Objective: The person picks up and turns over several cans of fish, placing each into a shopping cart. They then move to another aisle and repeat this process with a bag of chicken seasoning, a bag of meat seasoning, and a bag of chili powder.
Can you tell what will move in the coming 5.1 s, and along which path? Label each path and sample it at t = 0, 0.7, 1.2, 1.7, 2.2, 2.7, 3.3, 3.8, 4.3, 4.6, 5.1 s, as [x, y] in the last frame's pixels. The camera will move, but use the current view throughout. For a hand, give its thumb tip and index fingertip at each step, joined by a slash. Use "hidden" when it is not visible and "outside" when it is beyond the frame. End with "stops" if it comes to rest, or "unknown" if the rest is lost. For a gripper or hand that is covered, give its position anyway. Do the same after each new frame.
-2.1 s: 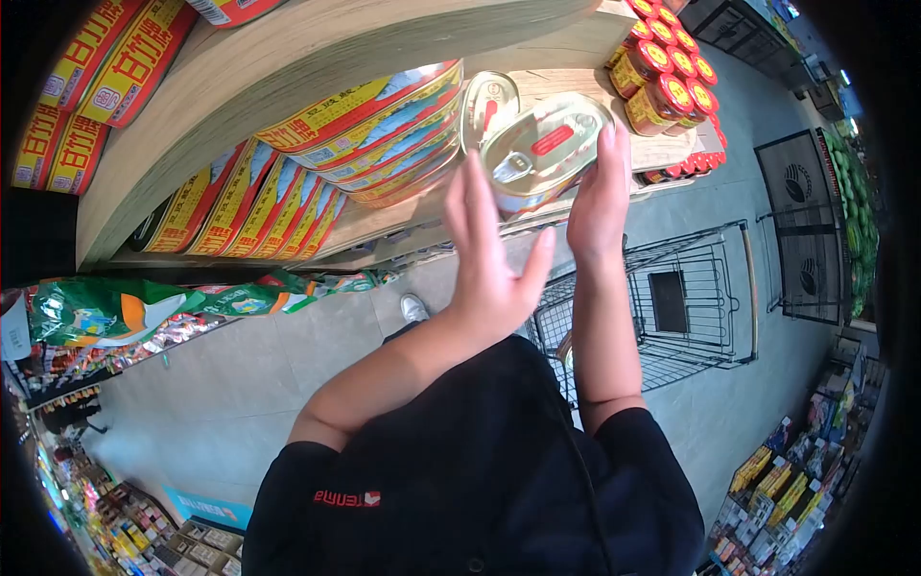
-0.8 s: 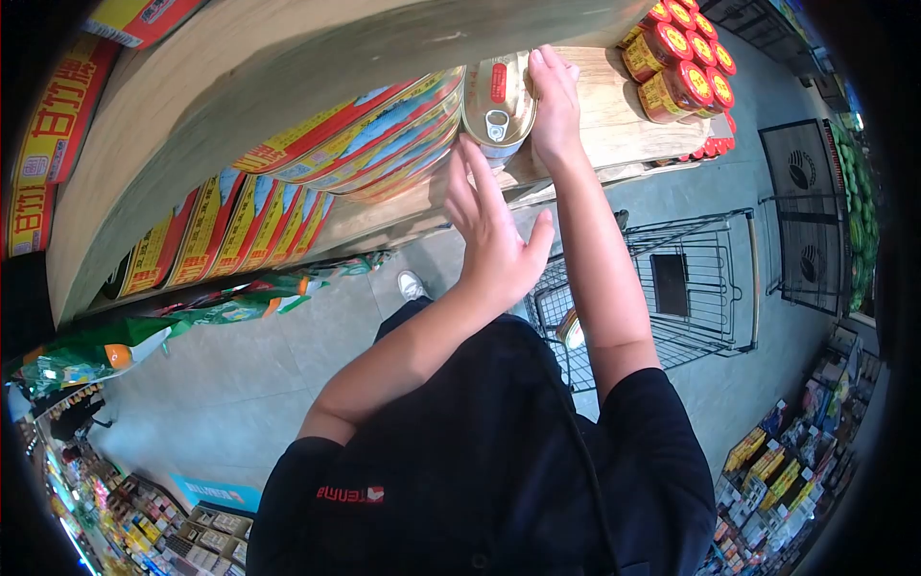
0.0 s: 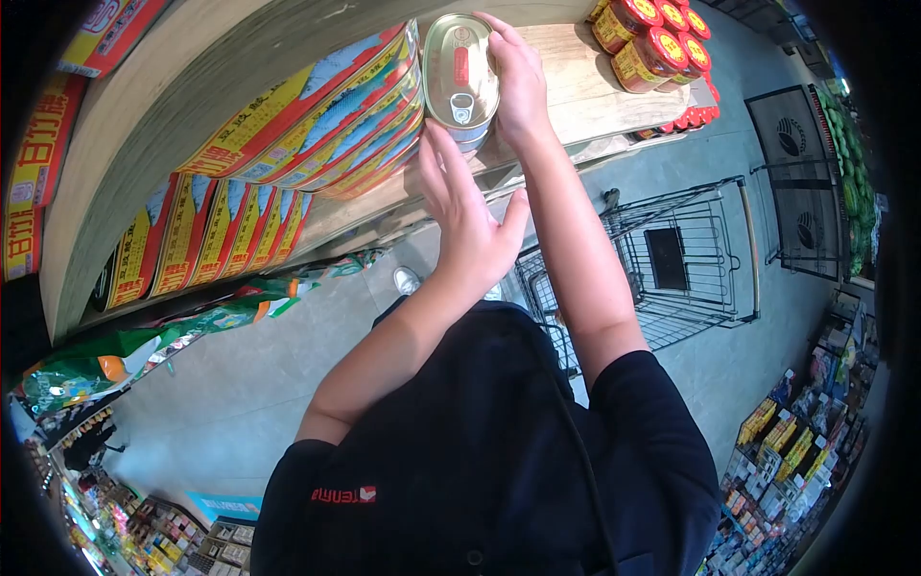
oval fish can with gold lid: [571, 310] [571, 310] [571, 310] [572, 306] [574, 305] [623, 326] [578, 318] [561, 269] [562, 237] [553, 162] [482, 54]
left hand: [519, 192]/[431, 125] [484, 266]/[476, 206] [484, 292]/[486, 268] [531, 331]/[534, 318] [543, 334]/[546, 325] [601, 347]/[630, 277] [548, 307]/[559, 258] [516, 319]/[492, 217] [518, 280]/[501, 238] [524, 244]/[491, 190] [538, 186]/[444, 99]
right hand: [494, 39]/[473, 20] [568, 121]/[563, 101] [566, 312]/[580, 308] [563, 318]/[577, 326] [567, 314]/[579, 322] [643, 358]/[673, 330] [621, 379]/[677, 347] [622, 356]/[681, 298] [633, 264]/[639, 220] [641, 146]/[619, 106] outside

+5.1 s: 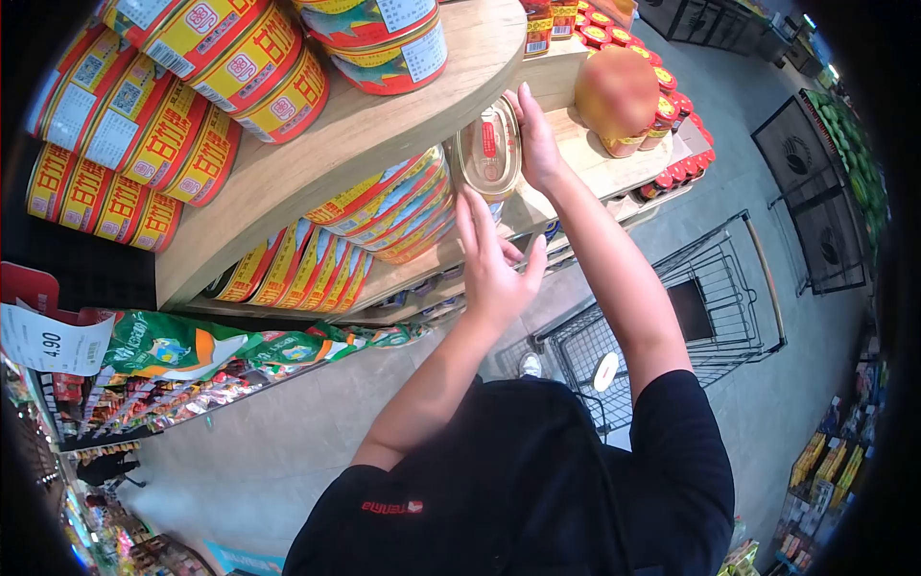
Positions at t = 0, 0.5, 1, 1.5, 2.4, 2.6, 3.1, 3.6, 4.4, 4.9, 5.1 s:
oval fish can with gold lid: [606, 372] [606, 372] [606, 372] [606, 371] [606, 371] [602, 370] [604, 367] [621, 352] [508, 370] [495, 300] [502, 286]
left hand: [536, 241]/[464, 184] [533, 239]/[455, 187] [533, 245]/[461, 189] [523, 289]/[476, 233] [582, 377]/[581, 364] [565, 382]/[561, 371] [567, 393]/[563, 385] [590, 377]/[584, 327] [473, 379]/[427, 315] [435, 327]/[447, 310] [453, 319]/[450, 301]
right hand: [524, 84]/[481, 89] [512, 90]/[470, 100] [511, 94]/[473, 102] [581, 169]/[562, 151] [597, 382]/[613, 388] [591, 380]/[612, 386] [596, 370]/[610, 381] [636, 378]/[654, 350] [557, 412]/[608, 382] [570, 320]/[569, 272] [577, 301]/[571, 254]

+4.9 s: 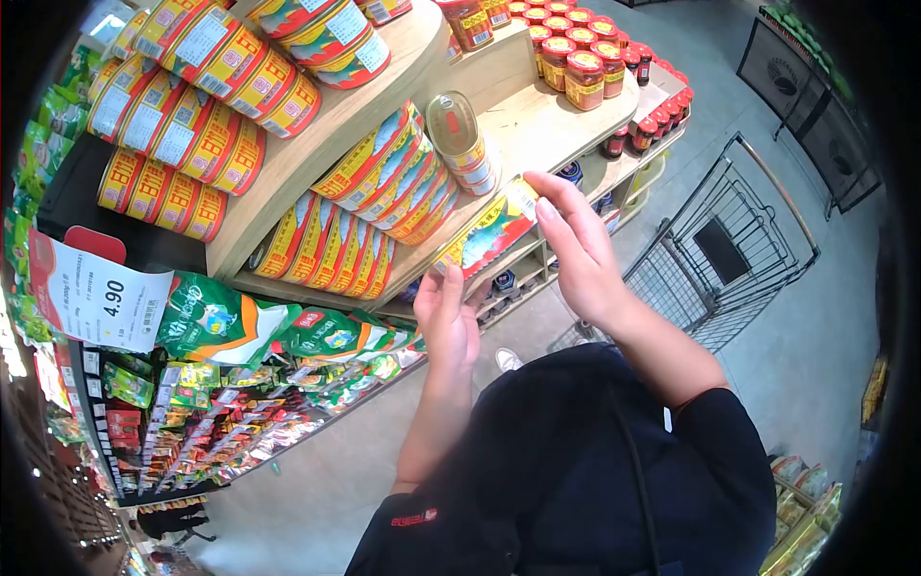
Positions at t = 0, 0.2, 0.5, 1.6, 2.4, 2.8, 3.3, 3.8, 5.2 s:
oval fish can with gold lid: [488, 230] [496, 217] [537, 188] [446, 105] [448, 114] [448, 120] [448, 120] [448, 120] hidden
black wire shopping cart: [708, 262] [708, 262] [708, 262] [708, 262] [708, 262] [708, 262] [693, 264] [694, 283] [546, 460]
left hand: [442, 266]/[453, 255] [457, 258]/[454, 248] [485, 240]/[479, 217] [508, 170]/[436, 143] [512, 173]/[436, 142] [504, 200]/[454, 165] [467, 349]/[465, 341] [483, 394]/[485, 375] [469, 491]/[458, 463]
right hand: [536, 207]/[529, 176] [542, 195]/[531, 167] [581, 169]/[573, 149] [457, 59]/[431, 70] [452, 73]/[439, 82] [481, 78]/[472, 73] [612, 344]/[625, 334] [609, 366]/[627, 346] [514, 527]/[539, 539]

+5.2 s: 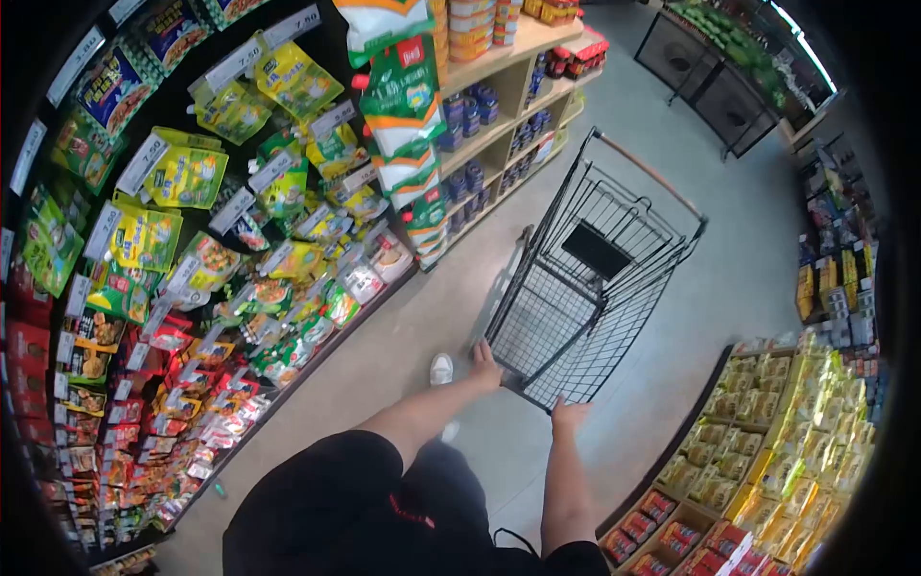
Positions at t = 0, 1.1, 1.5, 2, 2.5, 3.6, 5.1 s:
black wire shopping cart: [580, 285] [508, 325] [519, 309] [502, 308] [478, 306] [458, 297] [458, 297]
yellow-green chicken seasoning bag: [202, 269] [202, 269] [202, 269] [202, 269] [202, 269] [202, 269] [213, 315]
left hand: [503, 371]/[481, 339] [395, 385]/[399, 354] [399, 383]/[407, 357] [397, 382]/[405, 356] [374, 364]/[381, 339] [250, 379]/[249, 370] [219, 345]/[218, 329]
right hand: [562, 402]/[595, 404] [504, 442]/[493, 441] [488, 452]/[515, 444] [498, 442]/[518, 437] [462, 433]/[479, 435] [316, 330]/[325, 323] [223, 303]/[223, 297]

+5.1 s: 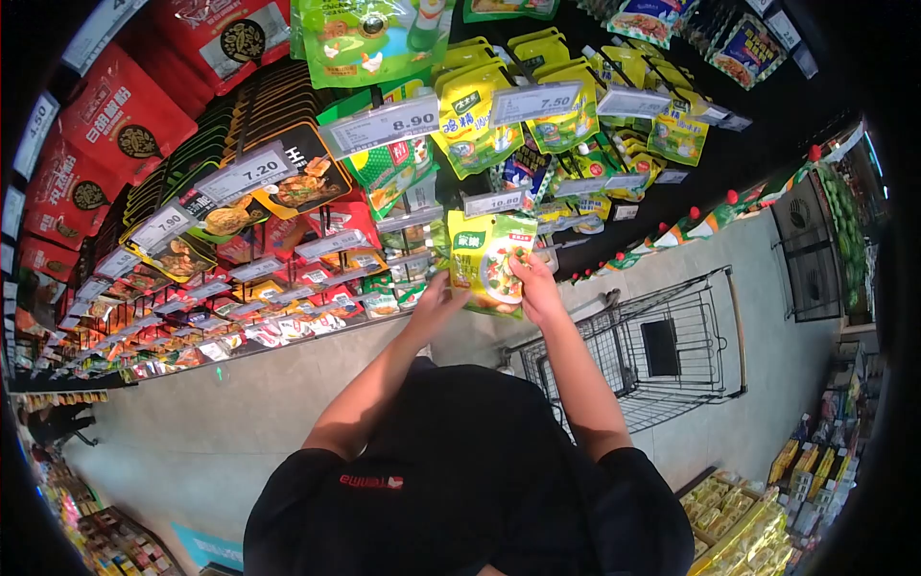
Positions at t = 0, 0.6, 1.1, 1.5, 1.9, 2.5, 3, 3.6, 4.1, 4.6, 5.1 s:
black wire shopping cart: [645, 356] [645, 356] [645, 356] [645, 356] [645, 356] [645, 356] [628, 355] [608, 371] [583, 372] [570, 371] [574, 376]
yellow-green chicken seasoning bag: [489, 262] [488, 230] [481, 227] [479, 224] [474, 219] [467, 207] [473, 191] stops
red and white meat seasoning bag: [345, 226] [345, 226] [345, 226] [345, 226] [345, 226] [345, 226] [345, 226] [345, 226] [356, 217] [367, 285] [383, 321]
left hand: [466, 291]/[463, 271] [473, 261]/[459, 238] [470, 255]/[460, 235] [472, 252]/[457, 232] [469, 246]/[455, 230] [456, 229]/[445, 218] [444, 292]/[448, 278] [355, 303]/[351, 288] [348, 246]/[331, 228] [349, 304]/[354, 296] [350, 309]/[370, 301]
right hand: [512, 259]/[506, 249] [508, 207]/[506, 198] [498, 190]/[500, 190] [498, 188]/[501, 187] [495, 185]/[499, 183] [506, 205]/[521, 199] [536, 395]/[560, 388] [516, 401]/[519, 395] [482, 402]/[485, 395] [464, 399]/[466, 395] [422, 339]/[410, 323]

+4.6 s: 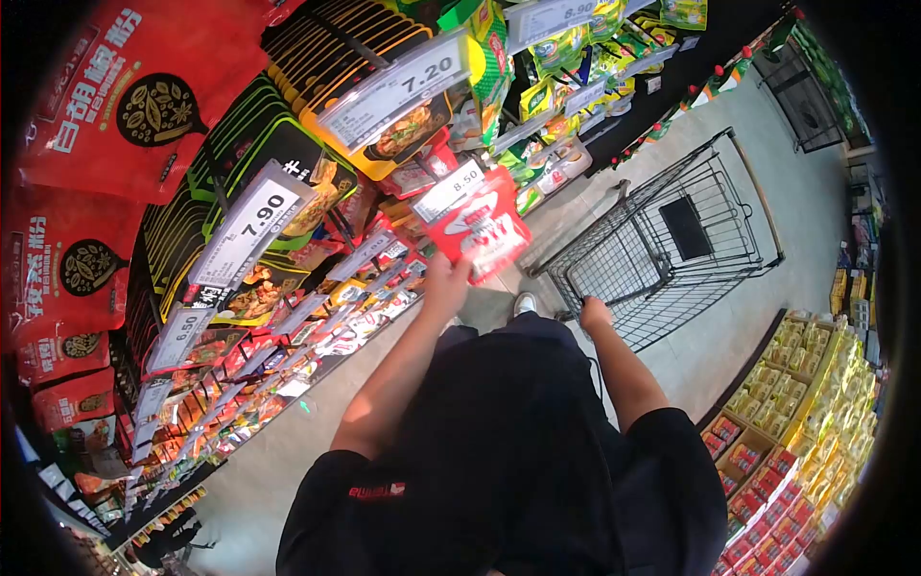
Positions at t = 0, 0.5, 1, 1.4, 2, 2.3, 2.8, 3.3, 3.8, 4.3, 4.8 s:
black wire shopping cart: [665, 245] [675, 246] [675, 246] [675, 246] [675, 246] [675, 246] [675, 246] [675, 246] [648, 271] [636, 276] [645, 246]
red and white meat seasoning bag: [478, 226] [538, 247] [526, 243] [517, 241] [507, 241] [513, 247] [552, 245] [613, 273] [592, 267] [584, 266] [576, 264]
left hand: [469, 253]/[467, 243] [499, 248]/[509, 234] [476, 240]/[497, 228] [473, 235]/[492, 223] [529, 253]/[531, 281] [535, 259]/[530, 285] [527, 237]/[536, 248] [571, 271]/[566, 277] [578, 245]/[569, 254] [574, 247]/[571, 257] [543, 258]/[540, 264]
right hand: [586, 308]/[583, 304] [583, 248]/[557, 240] [550, 244]/[539, 228] [551, 250]/[534, 242] [597, 260]/[562, 266] [606, 265]/[572, 272] [617, 271]/[595, 259] [628, 288]/[629, 276] [596, 280]/[600, 276] [578, 284]/[588, 285] [568, 316]/[567, 301]

